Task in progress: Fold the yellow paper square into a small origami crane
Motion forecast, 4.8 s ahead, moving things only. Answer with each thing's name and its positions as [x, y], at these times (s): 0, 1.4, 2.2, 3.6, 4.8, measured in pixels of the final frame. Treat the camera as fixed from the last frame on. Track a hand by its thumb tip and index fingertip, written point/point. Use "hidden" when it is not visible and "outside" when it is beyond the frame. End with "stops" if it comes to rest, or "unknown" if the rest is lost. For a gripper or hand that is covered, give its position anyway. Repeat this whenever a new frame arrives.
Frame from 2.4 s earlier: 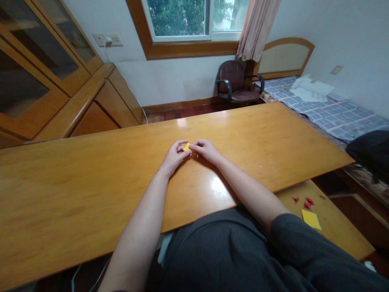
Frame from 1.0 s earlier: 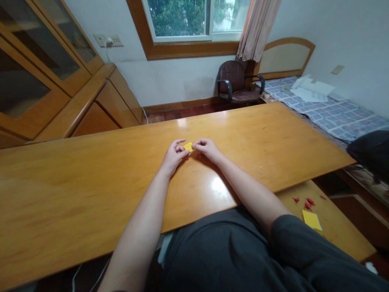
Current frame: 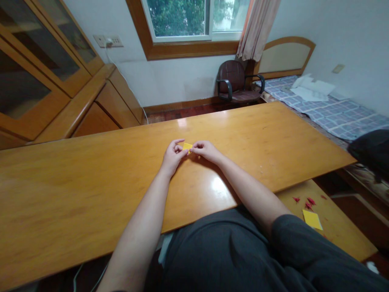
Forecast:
right hand: [190, 150]/[192, 153] [193, 148]/[195, 150] [192, 151]/[194, 152] [191, 149]/[192, 149] [194, 147]/[196, 143]

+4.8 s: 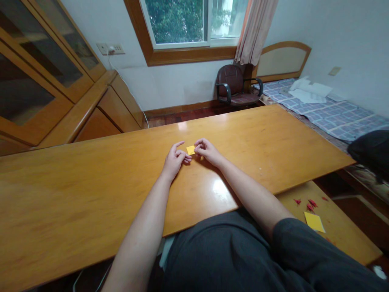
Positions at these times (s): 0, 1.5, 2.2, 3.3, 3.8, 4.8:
left hand: [187, 153]/[184, 143] [191, 155]/[194, 152] [185, 152]/[188, 150] [185, 152]/[187, 151] [187, 154]/[189, 153] [188, 155]/[187, 157]
right hand: [194, 150]/[196, 146] [194, 149]/[196, 148] [192, 149]/[192, 149] [191, 151]/[191, 151] [191, 150]/[191, 152] [190, 154]/[190, 155]

